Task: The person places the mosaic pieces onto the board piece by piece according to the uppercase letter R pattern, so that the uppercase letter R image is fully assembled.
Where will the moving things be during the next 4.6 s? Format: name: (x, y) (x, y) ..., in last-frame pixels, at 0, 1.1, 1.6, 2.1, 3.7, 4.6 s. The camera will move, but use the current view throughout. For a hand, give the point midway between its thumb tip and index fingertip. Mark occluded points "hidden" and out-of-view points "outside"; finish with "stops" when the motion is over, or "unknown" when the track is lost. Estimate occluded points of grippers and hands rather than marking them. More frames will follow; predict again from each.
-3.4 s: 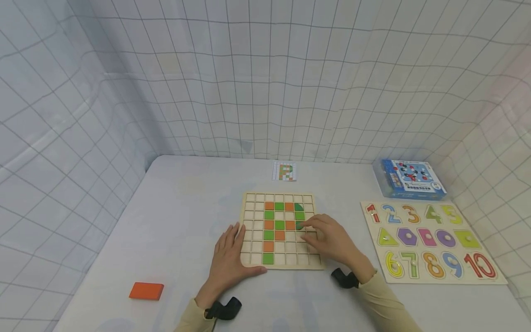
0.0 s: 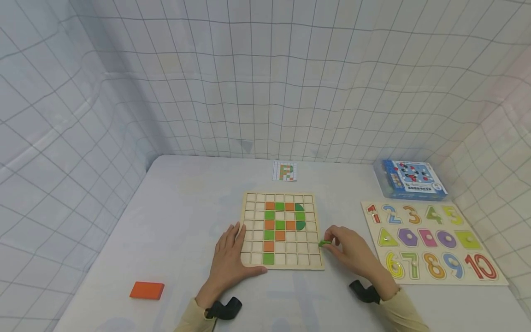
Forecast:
light green square tile: (324, 243) (292, 247) stops
right hand: (316, 244) (284, 247) (283, 247) (282, 248) (310, 232) (340, 241)

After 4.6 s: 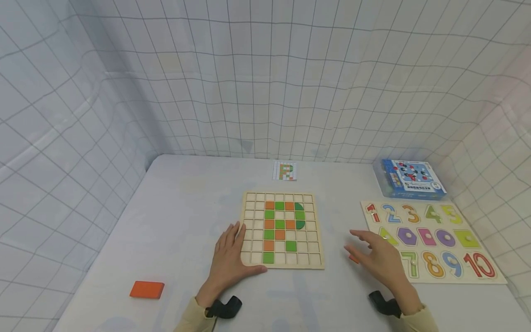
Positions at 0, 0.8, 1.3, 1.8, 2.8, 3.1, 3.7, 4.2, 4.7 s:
small orange square tile: (354, 257) (355, 255) (355, 254) (352, 254) (332, 248) (318, 248) (305, 255) stops
right hand: (340, 240) (343, 253) (344, 257) (341, 255) (319, 250) (305, 250) (293, 257) stops

